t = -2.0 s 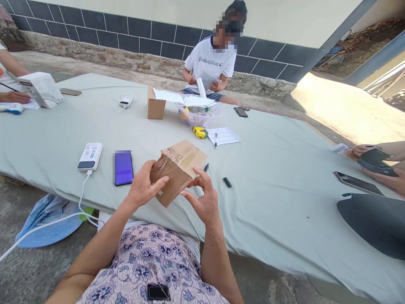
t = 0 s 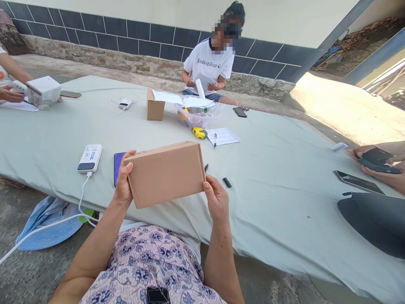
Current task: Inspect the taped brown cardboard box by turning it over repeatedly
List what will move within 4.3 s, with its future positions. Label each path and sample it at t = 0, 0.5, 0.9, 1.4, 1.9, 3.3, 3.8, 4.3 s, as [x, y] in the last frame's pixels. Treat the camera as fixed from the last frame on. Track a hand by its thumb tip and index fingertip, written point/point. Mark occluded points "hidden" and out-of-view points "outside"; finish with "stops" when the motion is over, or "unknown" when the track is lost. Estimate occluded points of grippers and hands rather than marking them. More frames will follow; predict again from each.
taped brown cardboard box: [166, 174] [173, 169] [181, 172] [175, 168] [176, 168] [181, 174] [186, 173] [185, 172]
left hand: [132, 162]/[135, 154] [136, 159]/[144, 158] [156, 170]/[150, 152] [153, 170]/[149, 158] [172, 178]/[154, 159] [149, 164]/[151, 154] [156, 171]/[156, 155] [161, 178]/[157, 154]
right hand: [204, 181]/[199, 175] [191, 183]/[211, 167] [202, 179]/[211, 172] [193, 180]/[202, 173] [182, 181]/[200, 176] [212, 182]/[214, 168] [214, 180]/[218, 169] [215, 180]/[220, 169]

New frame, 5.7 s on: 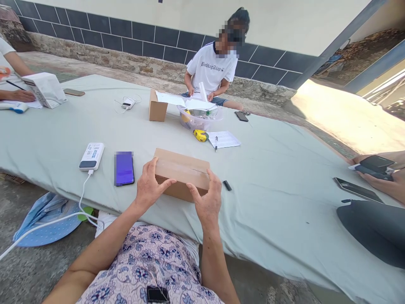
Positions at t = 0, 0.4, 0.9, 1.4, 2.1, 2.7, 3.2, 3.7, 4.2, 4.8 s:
taped brown cardboard box: [181, 175] [181, 173] [180, 173] [171, 165] [188, 165] [187, 164] [187, 164] [181, 160] [166, 156] [176, 162]
left hand: [174, 178]/[157, 158] [172, 176]/[156, 157] [170, 175]/[155, 157] [156, 166]/[144, 154] [158, 168]/[156, 162] [159, 173]/[162, 171] [166, 158]/[162, 147] [158, 156]/[160, 147] [140, 152]/[148, 149] [143, 159]/[152, 158]
right hand: [189, 182]/[207, 169] [202, 182]/[209, 170] [207, 184]/[208, 171] [200, 182]/[199, 175] [221, 185]/[218, 179] [206, 185]/[205, 178] [202, 185]/[202, 176] [189, 184]/[198, 170] [184, 185]/[189, 173] [201, 183]/[204, 174]

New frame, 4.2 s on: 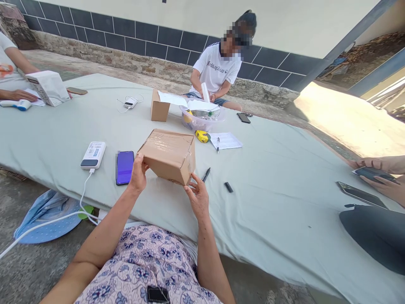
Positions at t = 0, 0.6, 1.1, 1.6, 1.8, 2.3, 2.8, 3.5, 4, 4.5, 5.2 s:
taped brown cardboard box: [168, 156] [178, 162] [177, 164] [179, 167] [178, 169] [177, 169] [181, 173] [181, 169] [184, 161] [184, 166] [184, 165]
left hand: [142, 152]/[150, 149] [144, 159]/[154, 157] [146, 163]/[154, 163] [147, 165]/[144, 159] [145, 159]/[146, 152] [153, 163]/[153, 153] [155, 167]/[156, 159] [164, 155]/[157, 142] [182, 183]/[186, 168] [172, 171]/[177, 162] [178, 172]/[178, 164]
right hand: [185, 186]/[191, 174] [202, 184]/[206, 175] [197, 184]/[202, 174] [200, 183]/[204, 173] [198, 184]/[201, 174] [198, 184]/[200, 175] [211, 181]/[210, 176] [195, 187]/[196, 183] [188, 177]/[192, 175] [197, 179]/[197, 173] [198, 177]/[198, 174]

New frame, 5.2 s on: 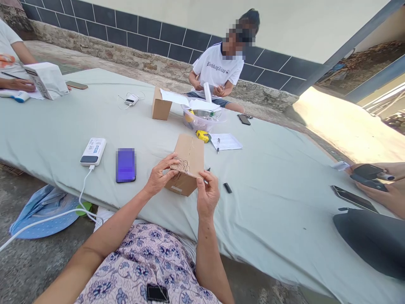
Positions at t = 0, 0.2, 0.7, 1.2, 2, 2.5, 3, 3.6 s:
taped brown cardboard box: [185, 165] [185, 165] [187, 163] [188, 163] [187, 164] [190, 178] stops
left hand: [179, 171]/[180, 163] [178, 168]/[179, 163] [179, 170]/[181, 167] [179, 169]/[181, 166] [177, 167]/[176, 170] [180, 169]/[185, 161] [186, 168]/[185, 150] [187, 173]/[181, 149]
right hand: [200, 177]/[199, 174] [197, 178]/[197, 174] [192, 177]/[192, 174] [188, 175]/[190, 173] [187, 176]/[189, 172] [206, 179]/[211, 170] [214, 169]/[209, 161] [213, 170]/[209, 162]

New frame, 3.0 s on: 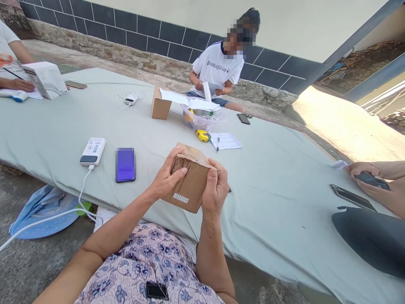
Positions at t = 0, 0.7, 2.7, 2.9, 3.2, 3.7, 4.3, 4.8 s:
taped brown cardboard box: [188, 178] [187, 176] [191, 167] [192, 165] [191, 164] [189, 164] [184, 150] [184, 149]
black marker pen: hidden hidden [214, 181] [194, 181] [212, 189] [207, 191] [204, 178] [204, 178]
left hand: [186, 168]/[185, 149] [187, 172]/[181, 148] [182, 176]/[176, 158] [183, 176]/[176, 158] unknown
right hand: [214, 169]/[209, 161] [213, 169]/[208, 161] [208, 189]/[208, 179] [188, 188]/[186, 179] [208, 187]/[204, 185] [209, 189]/[203, 185] [199, 183]/[201, 178] [198, 183]/[200, 179]

